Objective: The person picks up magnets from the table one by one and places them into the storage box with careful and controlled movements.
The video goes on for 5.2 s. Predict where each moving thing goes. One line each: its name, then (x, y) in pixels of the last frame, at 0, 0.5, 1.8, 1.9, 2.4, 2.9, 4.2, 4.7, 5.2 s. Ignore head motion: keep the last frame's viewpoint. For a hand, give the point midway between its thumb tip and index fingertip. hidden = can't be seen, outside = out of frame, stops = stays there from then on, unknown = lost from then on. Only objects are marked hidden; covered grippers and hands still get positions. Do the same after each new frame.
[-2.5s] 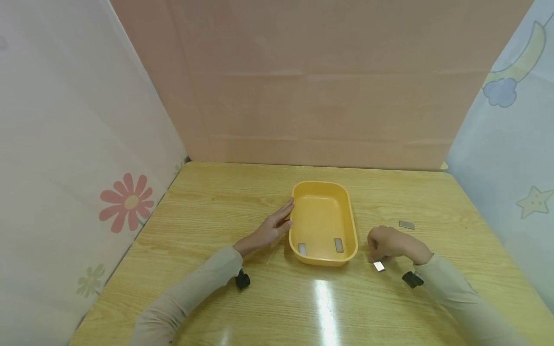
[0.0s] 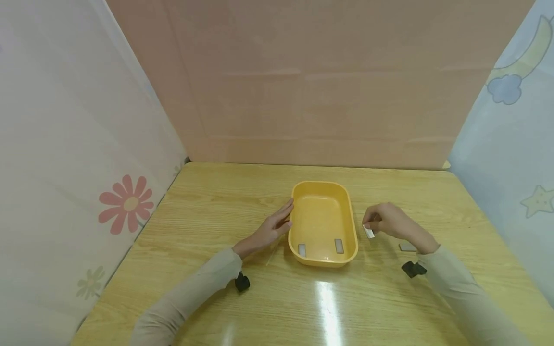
small gray rectangular magnet: (369, 232) (367, 223) (359, 209) (358, 209) (351, 206) (342, 202) (319, 198) (312, 198) (308, 200)
right hand: (371, 229) (371, 220) (365, 207) (364, 206) (358, 203) (347, 198) (324, 193) (316, 194) (312, 196)

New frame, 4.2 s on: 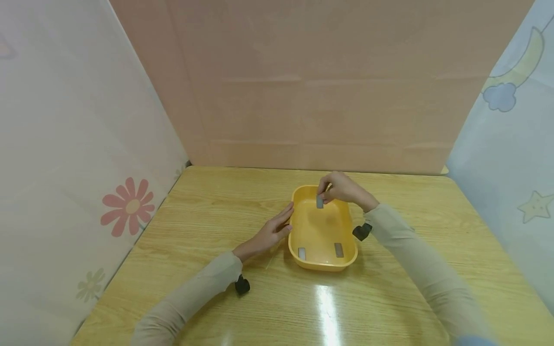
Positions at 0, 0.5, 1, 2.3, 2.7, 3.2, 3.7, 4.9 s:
small gray rectangular magnet: (319, 202) (312, 202) (309, 204) (302, 211) stops
right hand: (325, 197) (317, 198) (313, 200) (308, 207) stops

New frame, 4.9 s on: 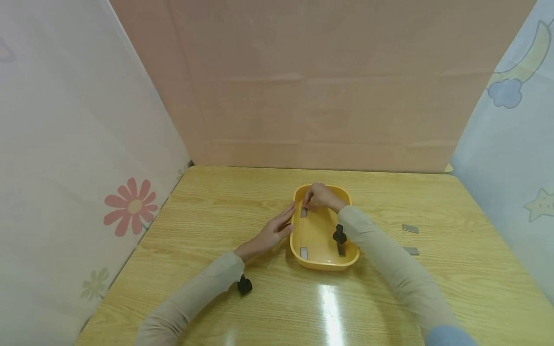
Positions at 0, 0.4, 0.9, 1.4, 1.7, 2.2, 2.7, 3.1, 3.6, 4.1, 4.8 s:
right hand: (311, 208) (311, 208) (311, 206) (312, 204) (313, 204) (315, 203) (319, 201) (322, 201) (325, 200) (327, 201) (332, 203)

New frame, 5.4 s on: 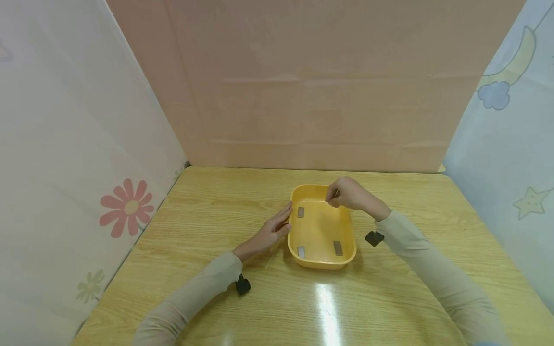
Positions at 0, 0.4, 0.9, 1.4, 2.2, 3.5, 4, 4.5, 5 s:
right hand: (334, 205) (337, 206) (342, 207) (350, 208) (361, 214) (374, 225) (382, 233) (389, 241) (397, 248)

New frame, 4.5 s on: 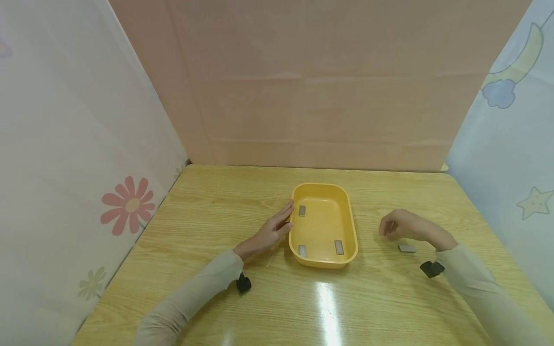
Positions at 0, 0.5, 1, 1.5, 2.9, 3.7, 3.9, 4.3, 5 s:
right hand: (390, 241) (398, 248) (403, 251) (406, 252) (406, 251) (404, 250) (402, 249) (401, 249) (396, 244)

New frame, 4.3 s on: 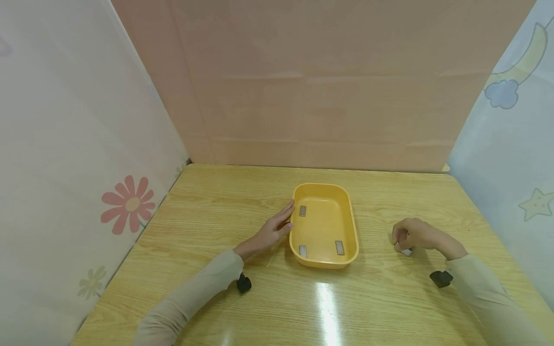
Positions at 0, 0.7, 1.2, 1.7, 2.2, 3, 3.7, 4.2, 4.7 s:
small gray rectangular magnet: (404, 251) (399, 246) (394, 243) (389, 241) (386, 238) (380, 233) (377, 226) (375, 219) (369, 213)
right hand: (402, 250) (397, 245) (394, 241) (390, 238) (388, 235) (383, 230) (382, 223) (379, 216) (374, 212)

